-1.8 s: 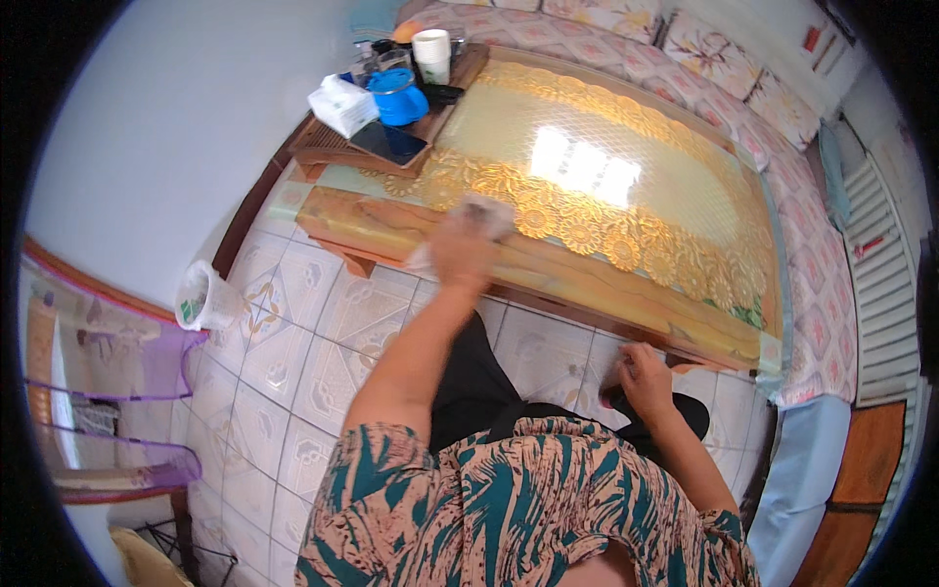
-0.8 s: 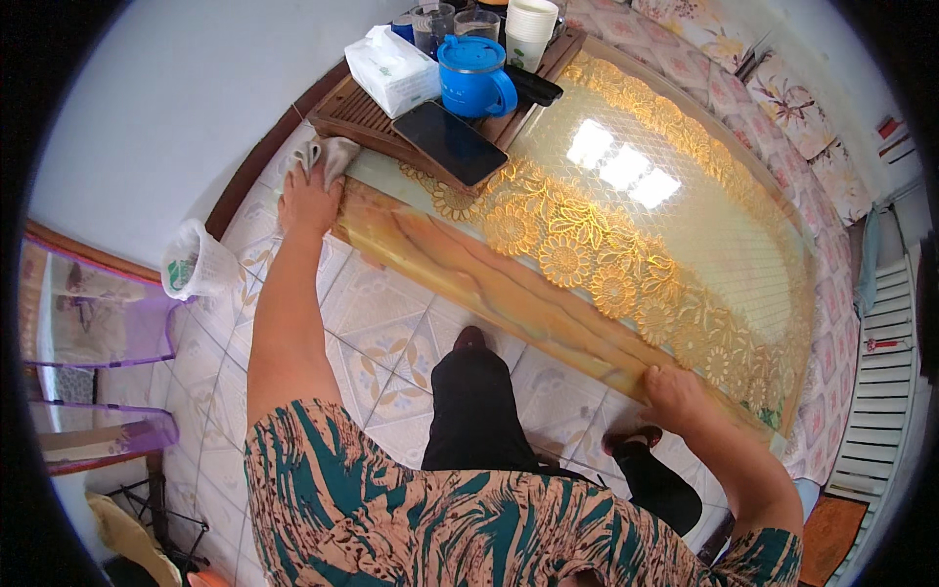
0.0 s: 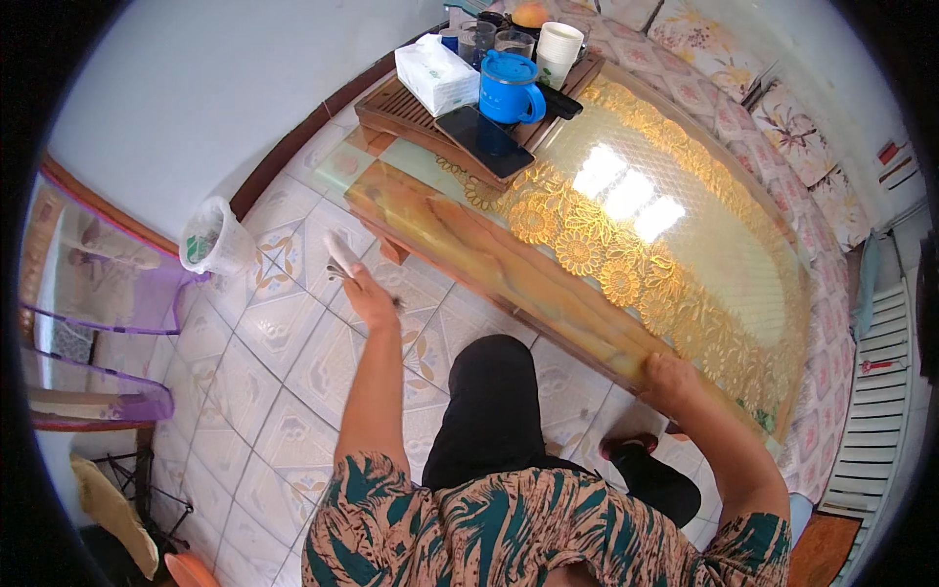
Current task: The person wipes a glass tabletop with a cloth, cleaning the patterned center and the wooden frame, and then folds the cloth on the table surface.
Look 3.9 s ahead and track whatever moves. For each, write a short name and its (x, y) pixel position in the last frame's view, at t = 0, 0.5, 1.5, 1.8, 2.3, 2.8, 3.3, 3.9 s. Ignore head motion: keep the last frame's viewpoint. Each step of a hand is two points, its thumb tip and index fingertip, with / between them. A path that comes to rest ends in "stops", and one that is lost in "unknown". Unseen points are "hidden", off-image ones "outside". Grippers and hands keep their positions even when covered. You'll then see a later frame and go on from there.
pale pinkish-gray cleaning cloth: (346, 260) (427, 274) hidden hidden hidden (392, 287) (599, 384) (637, 378)
left hand: (360, 262)/(354, 259) (428, 253)/(434, 248) (346, 213)/(359, 205) (416, 253)/(430, 237) (498, 292)/(519, 292) (373, 275)/(392, 263) (589, 367)/(597, 362) (604, 371)/(620, 330)
right hand: (638, 400)/(653, 370) (641, 403)/(656, 379) (645, 405)/(659, 386) (646, 397)/(653, 386) (634, 392)/(637, 374) (622, 369)/(623, 353) (603, 404)/(605, 381) (660, 397)/(658, 384)

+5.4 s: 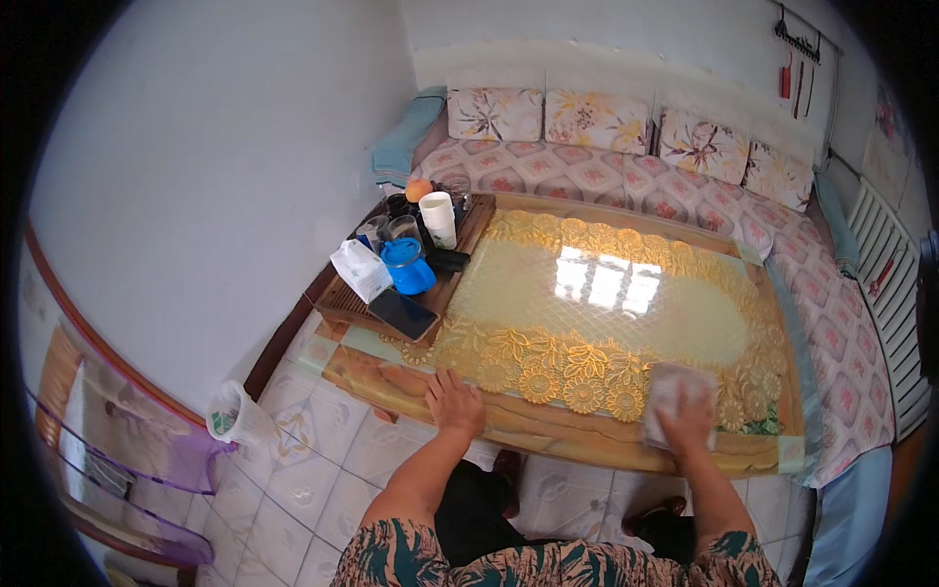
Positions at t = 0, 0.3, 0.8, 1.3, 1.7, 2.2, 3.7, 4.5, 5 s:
pale pinkish-gray cleaning cloth: (681, 404) (698, 423) (519, 389) (729, 419) (567, 426) (482, 365) (741, 442) (639, 366) (776, 413)
left hand: (471, 388)/(450, 369) (478, 388)/(457, 369) (463, 385)/(452, 369) (465, 386)/(455, 371) (467, 386)/(447, 367) (470, 392)/(445, 371) (611, 387)/(593, 357) (601, 390)/(591, 360) (599, 388)/(592, 359)
right hand: (657, 414)/(683, 384) (673, 428)/(698, 400) (501, 405)/(509, 367) (709, 413)/(731, 395) (548, 443)/(552, 406) (464, 381)/(463, 350) (720, 439)/(745, 413) (620, 378)/(631, 346) (763, 401)/(784, 392)

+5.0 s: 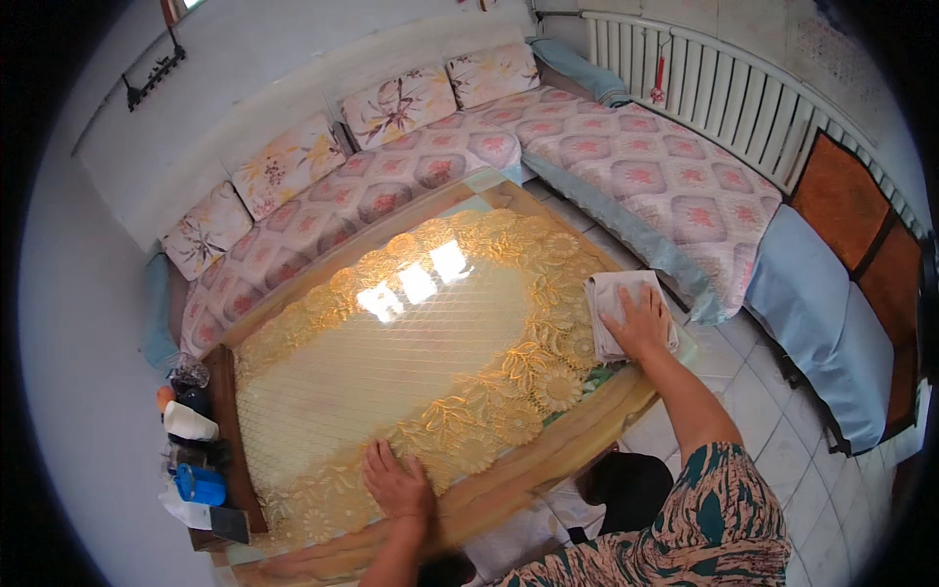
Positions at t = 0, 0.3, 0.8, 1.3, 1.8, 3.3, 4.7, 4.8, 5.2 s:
pale pinkish-gray cleaning cloth: (629, 314) (610, 374) (570, 345) (545, 265) (405, 350) (584, 393) (436, 466) (407, 482) (399, 490)
left hand: (413, 458)/(385, 440) (415, 452)/(388, 435) (415, 456)/(386, 438) (419, 469)/(385, 448) (417, 468)/(385, 446) (322, 519)/(295, 517) (334, 513)/(304, 515) stops
right hand: (603, 317)/(622, 286) (582, 386)/(599, 346) (546, 356)/(557, 315) (514, 277)/(529, 246) (392, 371)/(385, 337) (564, 403)/(576, 358) (420, 479)/(421, 436) (398, 498)/(393, 451) (549, 398)/(564, 352)

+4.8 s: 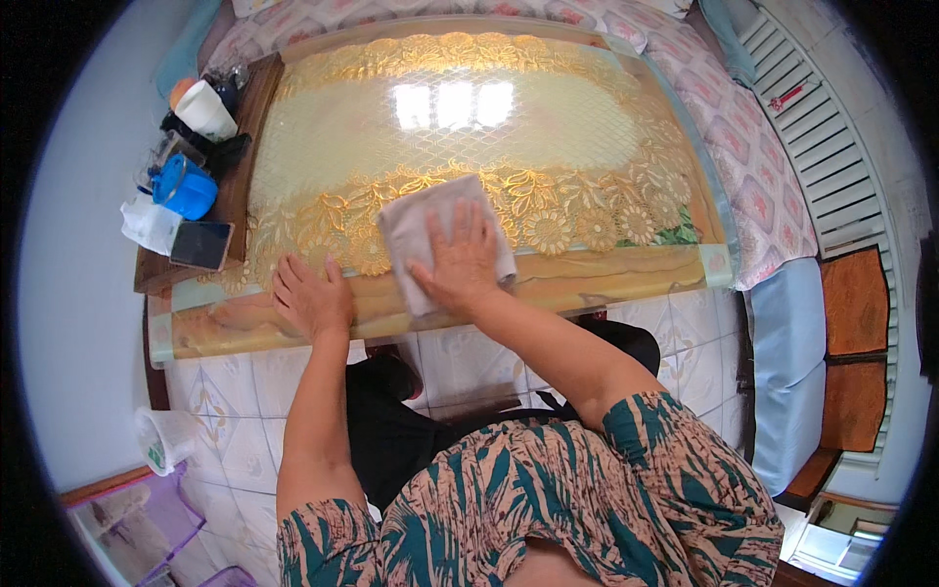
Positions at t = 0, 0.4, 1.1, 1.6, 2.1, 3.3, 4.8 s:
pale pinkish-gray cleaning cloth: (446, 244) (441, 246) (441, 246) (522, 151) (605, 155) (326, 243) (272, 310)
left hand: (327, 261)/(289, 255) (324, 263)/(286, 257) (409, 267)/(366, 226) (543, 189)/(526, 149) (624, 187)/(613, 158) (369, 263)/(342, 230) (319, 311)/(283, 283)
right hand: (418, 262)/(441, 207) (605, 235)/(636, 205) (597, 239)/(610, 206) (596, 244)/(612, 207) (603, 252)/(617, 212) (450, 265)/(464, 214) (461, 260)/(467, 208)

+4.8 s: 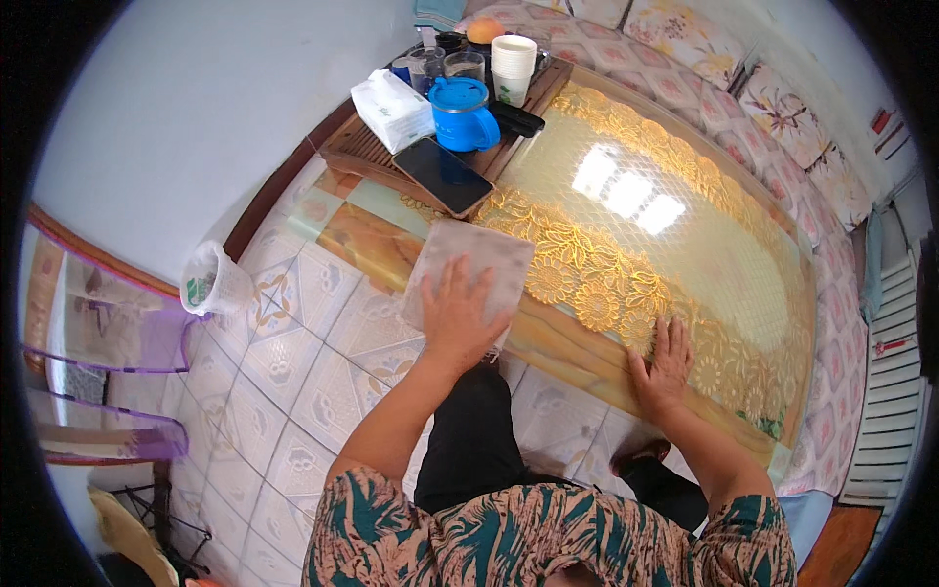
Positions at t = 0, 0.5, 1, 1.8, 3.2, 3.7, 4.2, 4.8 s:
pale pinkish-gray cleaning cloth: (468, 283) (353, 232) (308, 213) (445, 287) (659, 364) (669, 368) (698, 401) (693, 398)
left hand: (507, 315)/(491, 268) (390, 240)/(370, 209) (333, 196)/(314, 183) (483, 311)/(481, 266) (616, 312)/(602, 272) (555, 299)/(535, 266) stops
right hand: (634, 354)/(664, 318) (638, 361)/(666, 322) (636, 365)/(666, 326) (625, 351)/(660, 316) (704, 406)/(732, 390) (624, 358)/(667, 329) (661, 385)/(692, 351) (647, 376)/(681, 344)

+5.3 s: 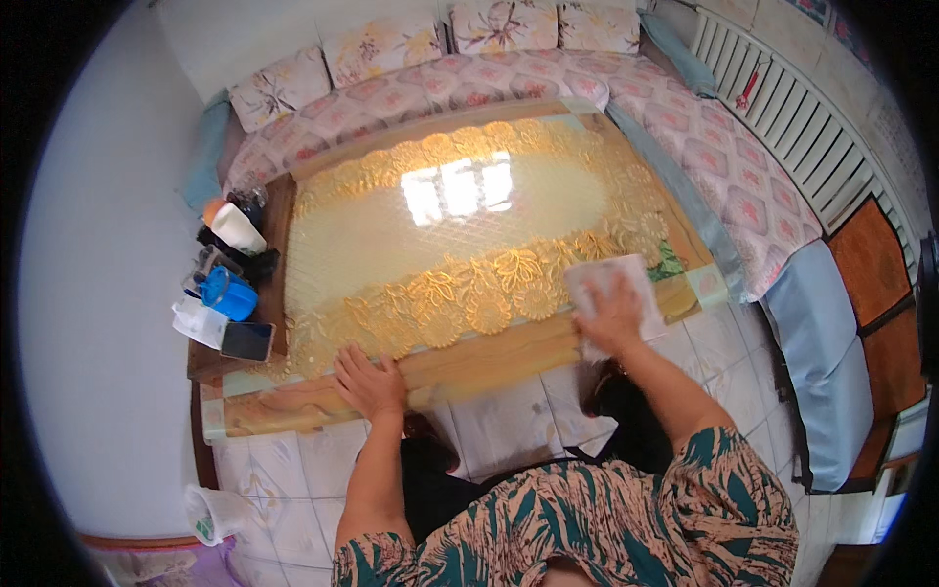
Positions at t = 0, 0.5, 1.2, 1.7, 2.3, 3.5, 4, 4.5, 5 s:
pale pinkish-gray cleaning cloth: (613, 305) (542, 339) (670, 290) (474, 294) (698, 263) (604, 278) (485, 295) (513, 283) (549, 312)
left hand: (380, 355)/(350, 345) (376, 353)/(346, 344) (367, 359)/(340, 349) (365, 364)/(337, 351) (364, 370)/(336, 356) (386, 353)/(355, 344) stops
right hand: (574, 318)/(590, 280) (504, 368)/(504, 327) (639, 285)/(657, 258) (452, 328)/(444, 283) (671, 254)/(688, 232) (564, 272)/(591, 245) (454, 319)/(452, 279) (469, 296)/(483, 257) (518, 335)/(522, 293)

